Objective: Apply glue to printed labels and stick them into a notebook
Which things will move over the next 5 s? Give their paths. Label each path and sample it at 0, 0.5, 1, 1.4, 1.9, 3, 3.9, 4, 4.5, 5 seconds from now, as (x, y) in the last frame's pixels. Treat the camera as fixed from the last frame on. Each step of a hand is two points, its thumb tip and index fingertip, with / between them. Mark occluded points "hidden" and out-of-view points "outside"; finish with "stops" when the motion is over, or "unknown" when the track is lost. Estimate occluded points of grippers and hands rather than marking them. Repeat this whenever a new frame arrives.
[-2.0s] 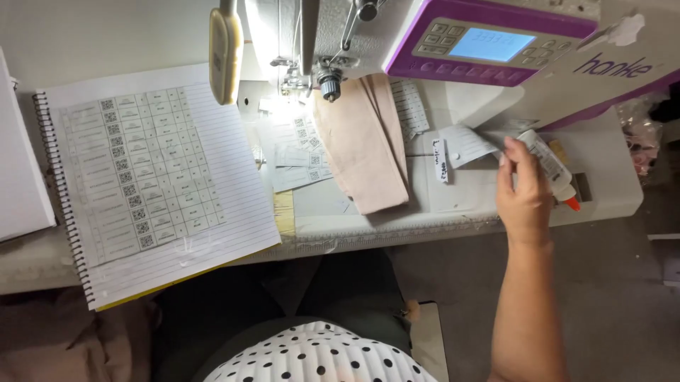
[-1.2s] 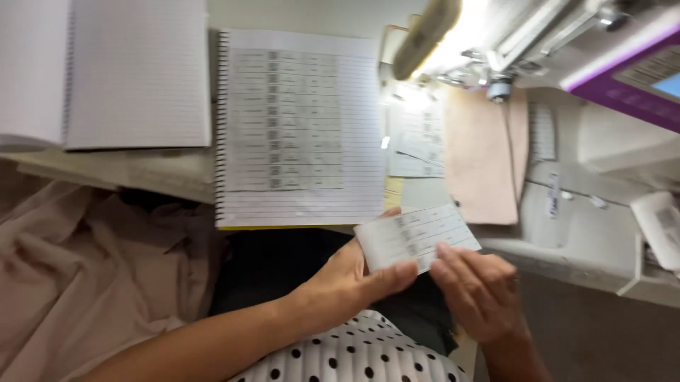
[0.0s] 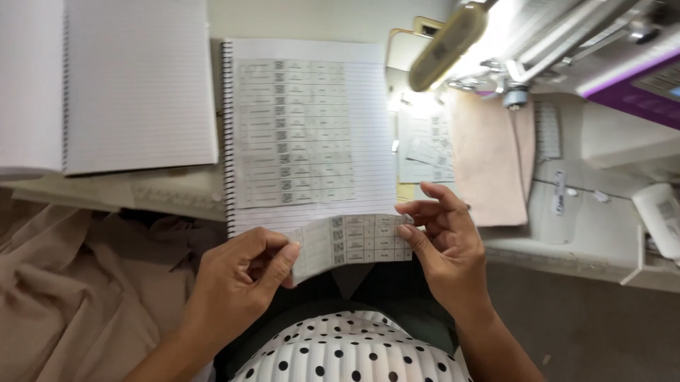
wide printed label sheet: (348, 242) (391, 266) (400, 245) (409, 268) (419, 251) (578, 186) (589, 187) stops
left hand: (295, 253)/(293, 260) (424, 267)/(425, 256) (427, 248)/(434, 238) (444, 275)/(447, 248) (422, 261)/(433, 227) (421, 292)/(426, 281) (409, 229)/(443, 207) (410, 195)/(431, 184) (420, 170)/(421, 138) (433, 162)/(458, 142)
right hand: (402, 231)/(423, 187) (460, 248)/(494, 201) (516, 250)/(507, 228) (497, 250)/(507, 218) (507, 246)/(521, 216) (623, 200)/(657, 189) (545, 187)/(551, 168) (540, 182)/(552, 163) (495, 191)/(539, 158) (559, 153)/(573, 134)

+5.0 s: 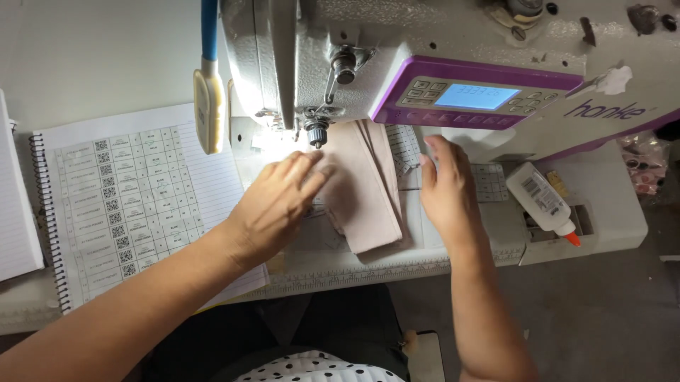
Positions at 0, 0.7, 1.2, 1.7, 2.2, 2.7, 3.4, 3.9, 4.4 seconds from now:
narrow printed label strip: (407, 149) (407, 149) (401, 142) (405, 143) (407, 166) (415, 164) (320, 299) (149, 316) (132, 306)
left hand: (308, 197)/(325, 172) (302, 198)/(312, 171) (307, 201)/(341, 179) (314, 214)/(355, 189) (311, 213)/(353, 187) (336, 227)/(362, 197) outside/(266, 276) (77, 346)/(86, 321) (62, 333)/(51, 309)
right hand: (422, 161)/(427, 140) (420, 146)/(422, 129) (400, 166)/(407, 142) (403, 166)/(412, 142) (422, 163)/(426, 146) (422, 169)/(445, 142) (389, 314)/(416, 243) (218, 294)/(216, 237) (203, 279)/(198, 233)

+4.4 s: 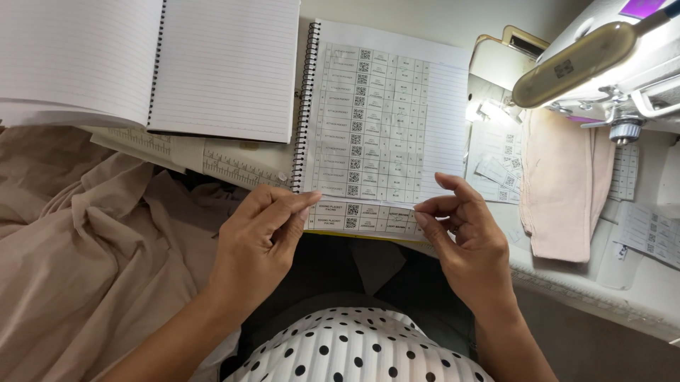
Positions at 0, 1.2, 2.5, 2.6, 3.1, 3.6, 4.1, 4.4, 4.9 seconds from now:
narrow printed label strip: (363, 218) (359, 212) (363, 211) (367, 214) (369, 213) (367, 211) (376, 212) (384, 213) (391, 212)
left hand: (307, 214)/(317, 191) (304, 197)/(306, 185) (301, 194)/(303, 176) (318, 219)/(328, 193) (345, 255)/(342, 212) (346, 241)/(339, 196) (358, 250)/(351, 201) (370, 252)/(370, 204) (368, 242)/(372, 202)
right hand: (420, 222)/(439, 179) (412, 215)/(432, 171) (428, 213)/(441, 177) (418, 223)/(423, 197) (399, 251)/(407, 218) (391, 253)/(402, 218) (404, 244)/(411, 211) (401, 240)/(410, 201) (415, 245)/(418, 212)

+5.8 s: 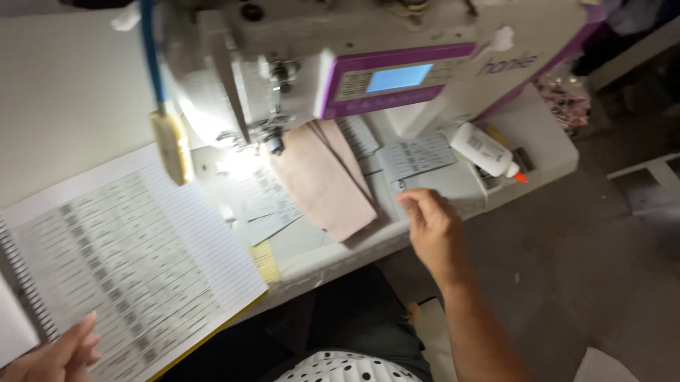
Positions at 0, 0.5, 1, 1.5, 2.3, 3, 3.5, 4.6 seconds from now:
white glue bottle with orange tip: (484, 151) (482, 150) (336, 211) (181, 204) (206, 204) (242, 215) (210, 200) (204, 192)
left hand: (92, 333)/(84, 293) (207, 310)/(170, 267) (216, 308)/(181, 265) stops
right hand: (409, 200)/(404, 195) (473, 163)/(484, 143) (347, 215)/(330, 187) (176, 230)/(182, 184) (211, 217)/(215, 199) (246, 229)/(254, 211) (221, 213)/(230, 192) (219, 203)/(236, 173)

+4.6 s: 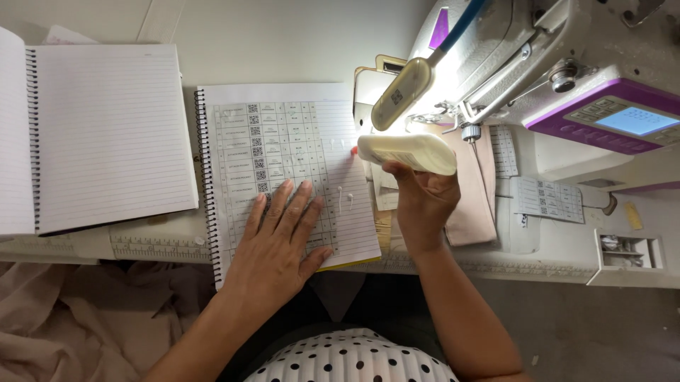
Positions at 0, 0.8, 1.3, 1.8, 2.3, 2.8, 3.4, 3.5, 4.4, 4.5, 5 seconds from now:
white glue bottle with orange tip: (406, 152) (577, 216) (570, 207) (577, 216) stops
right hand: (388, 166)/(414, 146) (596, 209)/(613, 175) (555, 198)/(570, 179) (353, 233)/(351, 192) (349, 243)/(350, 200) (329, 181)/(333, 139) (331, 178)/(334, 137) (336, 174)/(342, 137) (351, 234)/(360, 184) (345, 238)/(354, 191) (350, 270)/(362, 219)

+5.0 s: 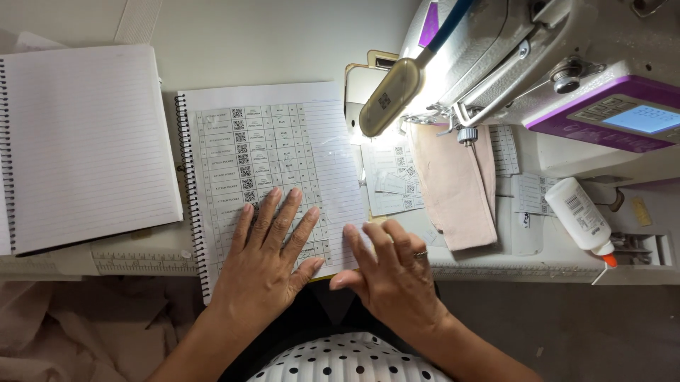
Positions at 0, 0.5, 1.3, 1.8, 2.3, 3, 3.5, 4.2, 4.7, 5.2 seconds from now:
folded pink fabric: (454, 186) (454, 186) (454, 186) (454, 186) (460, 177) (457, 177) (460, 174) (489, 174) (480, 176) (474, 173)
right hand: (338, 284)/(351, 227) (345, 260)/(355, 209) (351, 271)/(368, 221) (399, 257)/(413, 227) (454, 226)/(479, 191) (452, 220)/(483, 187) (485, 205)/(509, 175) (501, 206)/(527, 170) (494, 205)/(524, 170) (494, 207)/(524, 174)

